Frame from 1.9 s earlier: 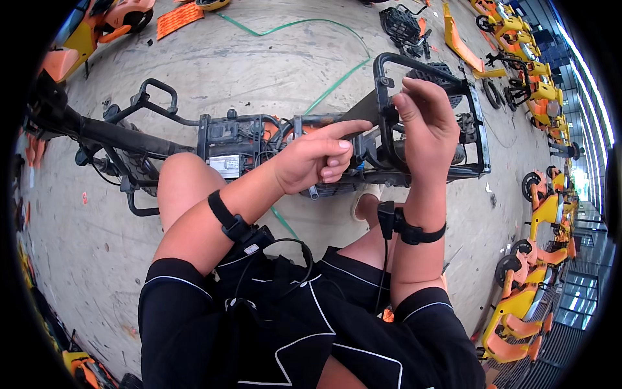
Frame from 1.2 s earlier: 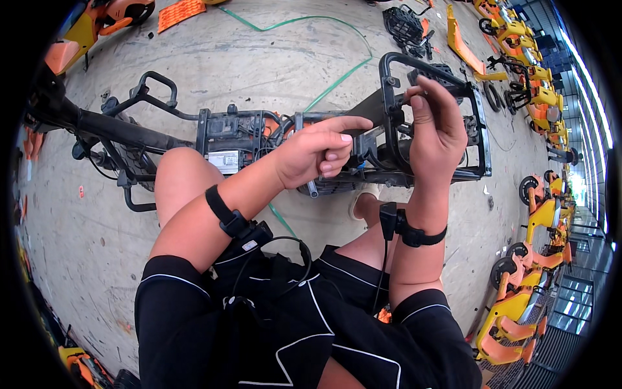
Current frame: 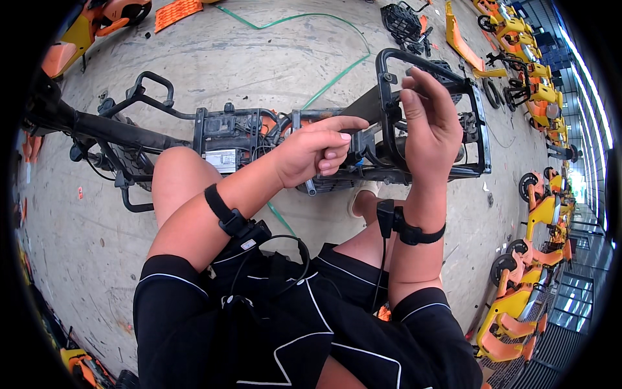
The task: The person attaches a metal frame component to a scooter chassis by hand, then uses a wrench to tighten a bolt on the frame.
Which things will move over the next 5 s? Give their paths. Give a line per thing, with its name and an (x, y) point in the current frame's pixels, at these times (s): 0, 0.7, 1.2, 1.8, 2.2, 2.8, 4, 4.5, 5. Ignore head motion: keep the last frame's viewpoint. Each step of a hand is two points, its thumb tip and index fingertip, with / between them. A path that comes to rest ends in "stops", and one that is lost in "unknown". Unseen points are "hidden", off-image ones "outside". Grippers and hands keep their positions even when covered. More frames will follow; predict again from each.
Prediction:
left hand: (348, 136)/(366, 129) (350, 140)/(367, 135) (353, 144)/(368, 141) (354, 146)/(366, 145) (352, 134)/(366, 131) (361, 124)/(378, 114) (344, 119)/(364, 114) (335, 107)/(353, 102) (338, 111)/(354, 108)

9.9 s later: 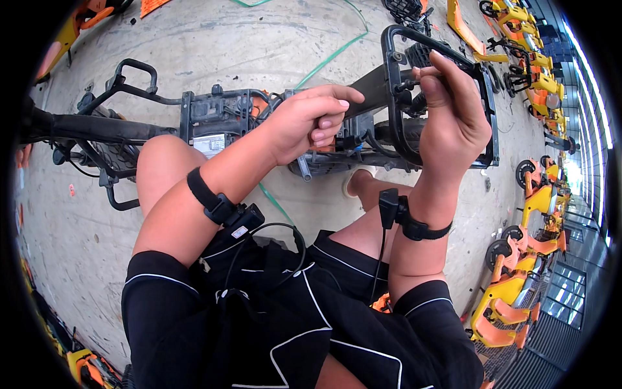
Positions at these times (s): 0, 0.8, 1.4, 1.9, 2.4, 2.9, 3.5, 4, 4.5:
adjustable wrench: (302, 162) (302, 162) (291, 132) (407, 233) (450, 153) (453, 134) (461, 142) (461, 147) (465, 147)
small dark metal bolt: (408, 85) (410, 69) (411, 59) (415, 70) (416, 75) (408, 74) hidden hidden hidden
left hand: (343, 103)/(359, 102) (425, 81)/(420, 80) (410, 78)/(401, 75) (413, 85)/(407, 85) (412, 88)/(413, 84) (405, 86)/(409, 88) (406, 86)/(411, 87) (406, 87)/(409, 87) (410, 89)/(413, 91)
right hand: (422, 77)/(433, 55) (413, 139)/(413, 136) (295, 152)/(301, 139) (420, 249)/(401, 227) (450, 152)/(430, 150) (441, 135)/(430, 134) (445, 100)/(431, 130) (439, 93)/(431, 136) (443, 92)/(435, 138)

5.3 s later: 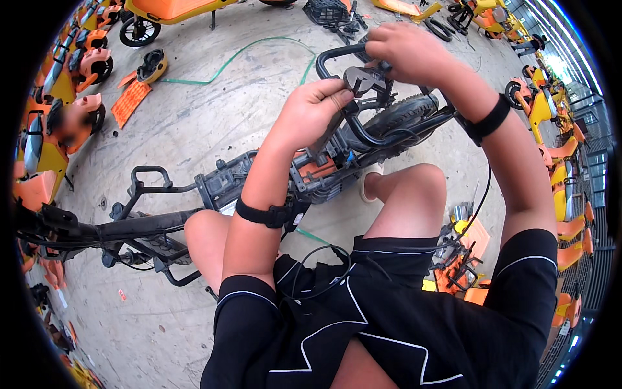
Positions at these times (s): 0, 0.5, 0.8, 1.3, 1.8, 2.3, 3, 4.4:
adjustable wrench: (377, 74) (336, 53) (328, 73) (336, 126) (399, 122) (369, 139) (360, 150) (401, 139)
right hand: (381, 64)/(379, 52) (319, 41)/(304, 18) (291, 58)/(261, 28) (341, 189)/(327, 174) (422, 166)/(427, 140) (399, 144)/(401, 128) (359, 185)/(361, 176) (428, 166)/(416, 170)

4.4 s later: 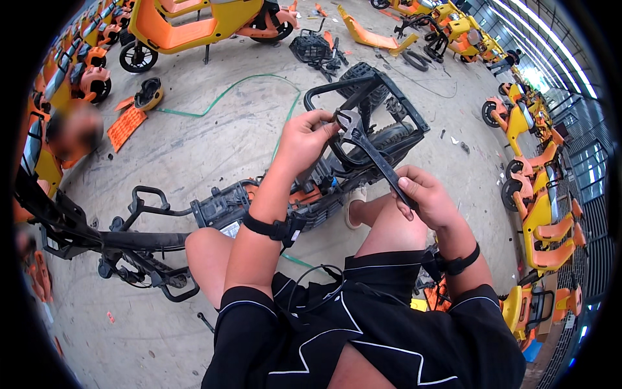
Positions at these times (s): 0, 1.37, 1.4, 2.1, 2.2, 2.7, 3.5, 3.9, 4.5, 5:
adjustable wrench: (377, 159) (382, 144) (381, 142) (382, 134) (382, 125) (355, 93) (299, 137) (351, 152) (374, 115) (321, 84)
right hand: (401, 179)/(392, 183) (411, 153)/(403, 161) (411, 152)/(403, 160) (412, 136)/(405, 143) (409, 122)/(407, 129) (349, 71)/(353, 72) (261, 196)/(254, 183) (371, 230)/(359, 207) (404, 122)/(395, 114) (307, 69)/(304, 62)

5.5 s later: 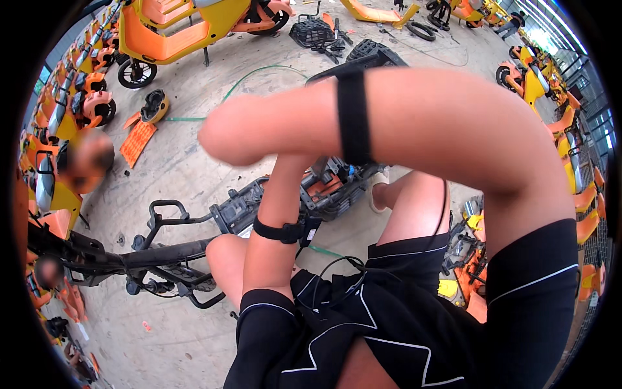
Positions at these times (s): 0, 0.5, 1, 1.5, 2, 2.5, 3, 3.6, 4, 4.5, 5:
adjustable wrench: (333, 100) (355, 152) (394, 116) (379, 78) (328, 69) (337, 98) (352, 153) (388, 92) (345, 79) (349, 105) (356, 153)
left hand: (331, 113)/(329, 109) (338, 112)/(346, 103) (340, 111)/(341, 104) (342, 113)/(342, 108) (344, 113)/(344, 109) (339, 113)/(338, 108) (338, 114)/(346, 103) (342, 112)/(342, 106) (339, 117)/(337, 118) (336, 116)/(331, 108) (331, 113)/(340, 105)
right hand: (248, 155)/(247, 148) (378, 229)/(366, 219) (446, 140)/(440, 117) (395, 59)/(390, 60) (305, 51)/(306, 46) (240, 169)/(240, 159) (363, 234)/(342, 225) (423, 86)/(415, 81) (324, 54)/(321, 51) (236, 149)/(233, 146) (373, 225)/(355, 213)

